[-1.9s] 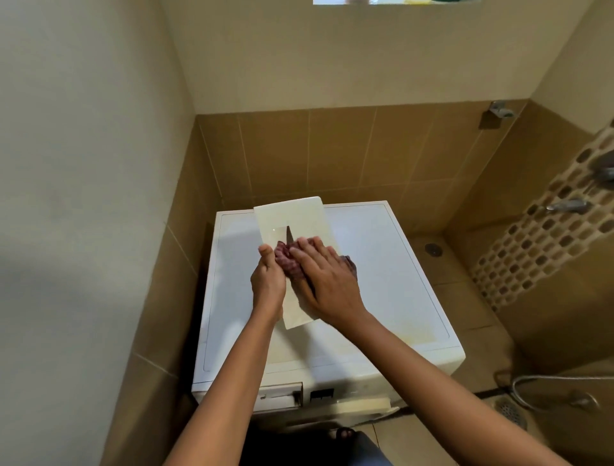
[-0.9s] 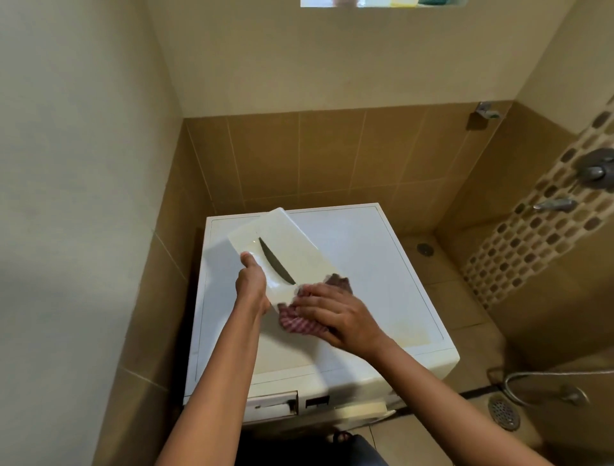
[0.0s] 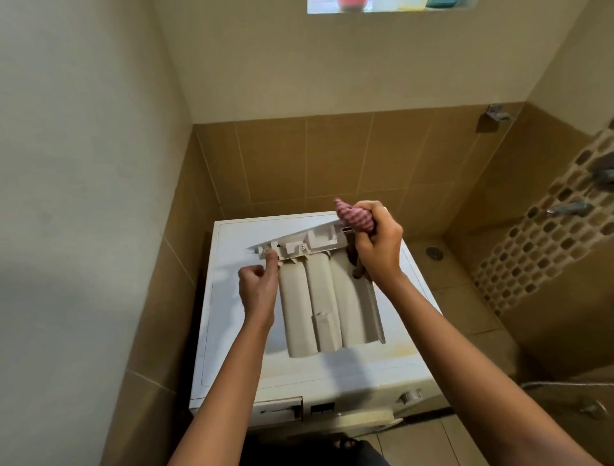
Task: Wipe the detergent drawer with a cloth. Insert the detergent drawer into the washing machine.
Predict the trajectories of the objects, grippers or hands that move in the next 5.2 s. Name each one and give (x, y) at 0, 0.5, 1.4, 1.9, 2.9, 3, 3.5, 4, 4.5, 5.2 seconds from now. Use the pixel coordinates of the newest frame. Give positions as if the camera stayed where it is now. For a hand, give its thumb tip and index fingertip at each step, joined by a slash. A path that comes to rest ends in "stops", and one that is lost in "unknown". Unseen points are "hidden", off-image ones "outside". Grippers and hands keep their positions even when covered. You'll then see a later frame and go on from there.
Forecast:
white plastic detergent drawer: (324, 288) (311, 287) (300, 285) (295, 281) (267, 261) (263, 264) (258, 253) (272, 268) (301, 310) (349, 463)
red checkered cloth: (359, 225) (375, 244) (330, 280) (327, 279) (260, 260) (268, 277) (316, 336) (338, 327) stops
left hand: (271, 249)/(268, 271) (310, 274)/(304, 273) (282, 257)/(287, 266) (282, 254)/(281, 259) (236, 236)/(270, 230) (237, 234)/(265, 233) (242, 234)/(244, 233) (251, 238)/(263, 241) (267, 271)/(286, 287) outside/(287, 454)
right hand: (364, 228)/(355, 211) (370, 237)/(375, 230) (325, 260)/(319, 251) (319, 254)/(316, 253) (262, 265)/(258, 243) (268, 283)/(262, 263) (323, 335)/(307, 318) (346, 280)/(339, 283) (370, 244)/(352, 277) (408, 439)/(392, 419)

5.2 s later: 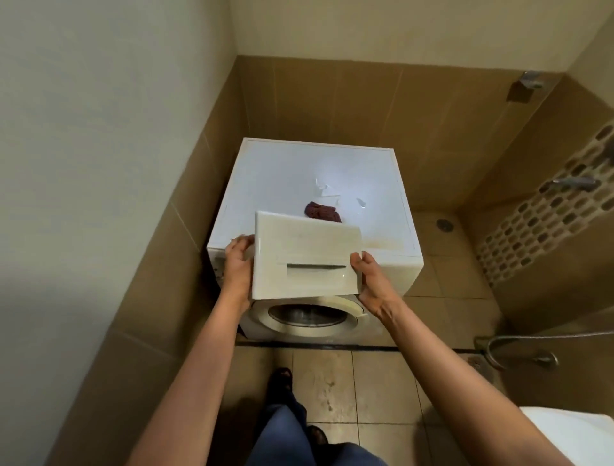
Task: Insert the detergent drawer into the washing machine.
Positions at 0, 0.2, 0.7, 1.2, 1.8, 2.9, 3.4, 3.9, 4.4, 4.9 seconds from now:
white plastic detergent drawer: (305, 258) (287, 289) (251, 326) (252, 310) (240, 309) stops
left hand: (265, 238)/(266, 240) (241, 288)/(245, 292) (207, 338)/(222, 348) (200, 325)/(214, 327) (186, 328)/(200, 330) (189, 319)/(200, 324) (192, 321)/(202, 328) (190, 321)/(203, 330) (193, 327)/(205, 335) (190, 328)/(206, 334)
right hand: (349, 256)/(343, 253) (331, 283)/(331, 278) (293, 331)/(301, 324) (282, 356)/(282, 333) (267, 355)/(269, 331) (265, 349)/(266, 324) (265, 347)/(263, 321) (269, 347)/(266, 319) stops

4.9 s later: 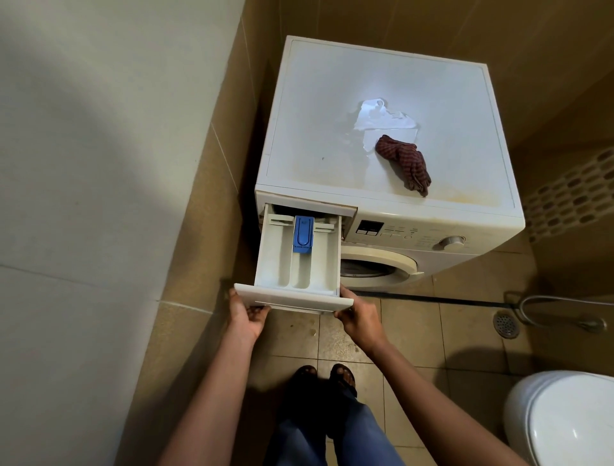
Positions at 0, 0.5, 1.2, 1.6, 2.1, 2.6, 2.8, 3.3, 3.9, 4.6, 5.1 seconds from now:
white plastic detergent drawer: (298, 263) (302, 263) (299, 263) (301, 262) (298, 262) (301, 262) (301, 262) (301, 264) (299, 261) (299, 254) (301, 249)
left hand: (239, 285)/(254, 291) (241, 282)/(257, 287) (241, 286)/(257, 291) (242, 285)/(261, 290) (239, 282)/(259, 288) (268, 283)/(270, 284) (282, 281)/(275, 280) (276, 281)/(268, 285) (274, 276)/(266, 281) (275, 256)/(267, 266) (279, 255)/(270, 262)
right hand: (338, 315)/(334, 283) (339, 316)/(337, 282) (338, 313)/(335, 281) (338, 313)/(336, 285) (337, 314)/(331, 288) (336, 315)/(336, 296) (329, 315)/(334, 299) (334, 306)/(333, 289) (333, 299)/(330, 283) (336, 278)/(334, 272) (339, 265)/(337, 265)

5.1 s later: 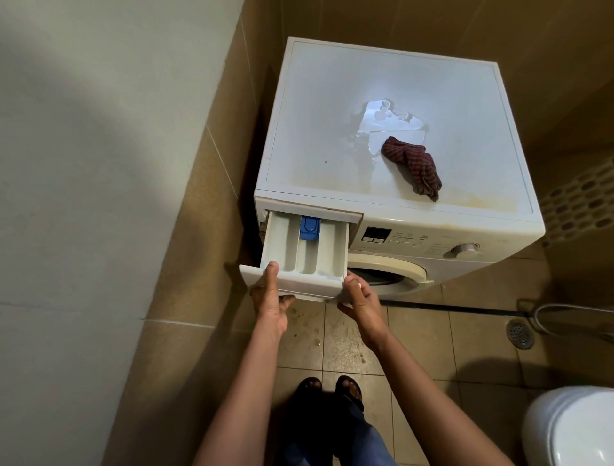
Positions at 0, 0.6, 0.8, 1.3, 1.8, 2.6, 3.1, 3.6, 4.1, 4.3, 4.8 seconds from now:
white plastic detergent drawer: (303, 258) (306, 232) (306, 234) (308, 221) (308, 221) (307, 229) (304, 242) (304, 256) stops
left hand: (279, 265)/(270, 271) (271, 218)/(273, 232) (279, 227)/(284, 247) (284, 204)/(283, 223) (283, 201)/(291, 219) (299, 214)/(290, 227) (292, 236)/(288, 247) (288, 265)/(283, 274) (285, 278)/(281, 282) stops
right hand: (344, 275)/(341, 275) (348, 231)/(357, 246) (341, 243)/(343, 261) (337, 223)/(331, 232) (342, 214)/(330, 227) (330, 218)/(322, 237) (328, 240)/(323, 253) (327, 272)/(326, 282) (326, 280)/(327, 291) (327, 282)/(325, 290) (326, 280)/(323, 286)

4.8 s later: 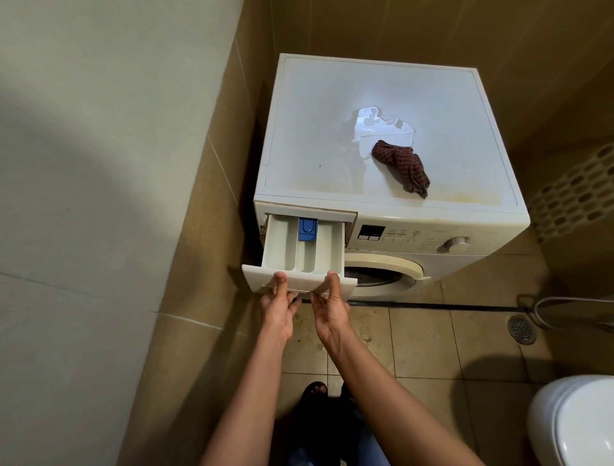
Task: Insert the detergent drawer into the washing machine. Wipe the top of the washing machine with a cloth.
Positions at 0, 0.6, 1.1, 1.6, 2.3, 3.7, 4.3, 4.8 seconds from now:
white plastic detergent drawer: (302, 258) (303, 239) (305, 222) (305, 221) (300, 227) stops
red checkered cloth: (403, 165) (403, 165) (403, 165) (403, 165) (403, 165) (405, 123) (427, 148) (472, 185)
left hand: (284, 276)/(280, 281) (284, 238)/(284, 247) (285, 214)/(288, 224) (288, 207)/(289, 220) (313, 216)/(310, 220) (430, 108)/(429, 125) (451, 125)/(437, 123) (498, 152)/(472, 160)
right hand: (325, 276)/(323, 282) (327, 235)/(325, 247) (329, 209)/(324, 225) (328, 206)/(323, 220) (346, 212)/(343, 216) (415, 147)/(406, 135) (455, 122)/(450, 113) (502, 171)/(503, 170)

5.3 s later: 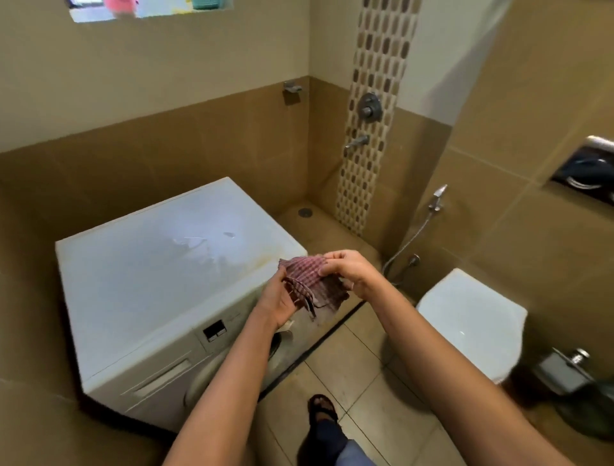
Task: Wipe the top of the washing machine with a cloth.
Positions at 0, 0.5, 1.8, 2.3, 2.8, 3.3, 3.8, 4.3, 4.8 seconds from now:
red checkered cloth: (315, 282) (505, 296) outside outside outside outside outside outside hidden
left hand: (289, 267)/(306, 270) (467, 297)/(481, 269) outside outside outside outside outside outside outside
right hand: (318, 274)/(317, 264) (501, 309)/(493, 280) outside outside outside outside outside outside outside

